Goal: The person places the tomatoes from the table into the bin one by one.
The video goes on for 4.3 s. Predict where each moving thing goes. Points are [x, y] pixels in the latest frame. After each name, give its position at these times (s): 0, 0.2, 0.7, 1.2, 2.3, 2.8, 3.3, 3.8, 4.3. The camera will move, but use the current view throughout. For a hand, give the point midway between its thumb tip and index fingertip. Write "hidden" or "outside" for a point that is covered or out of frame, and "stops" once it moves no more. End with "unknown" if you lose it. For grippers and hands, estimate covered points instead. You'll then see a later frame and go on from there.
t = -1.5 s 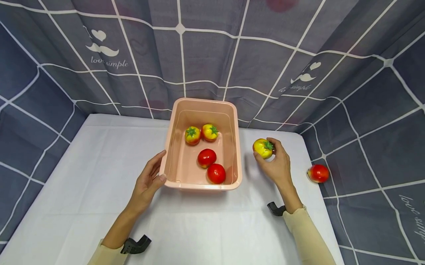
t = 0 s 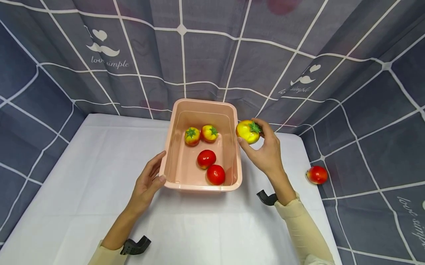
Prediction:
yellow tomato with green stem: [248, 132] [241, 131] [225, 134] [219, 134] [217, 149] stops
right hand: [245, 130] [237, 129] [221, 132] [214, 132] [233, 130] [268, 136] [298, 150] [314, 163] [317, 171]

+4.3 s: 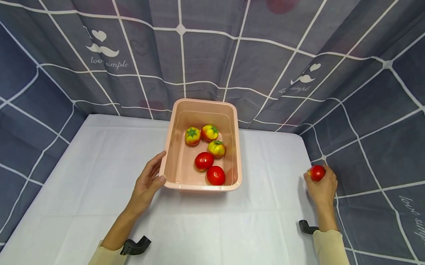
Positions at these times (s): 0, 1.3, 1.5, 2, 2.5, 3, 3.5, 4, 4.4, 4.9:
red tomato with yellow tip: [317, 173] [315, 171] [311, 169] [298, 162] [285, 158] [274, 154] [272, 152] [266, 144] [253, 133] [237, 131]
right hand: [318, 171] [317, 170] [312, 168] [298, 161] [284, 158] [275, 154] [272, 152] [265, 144] [253, 133] [236, 131]

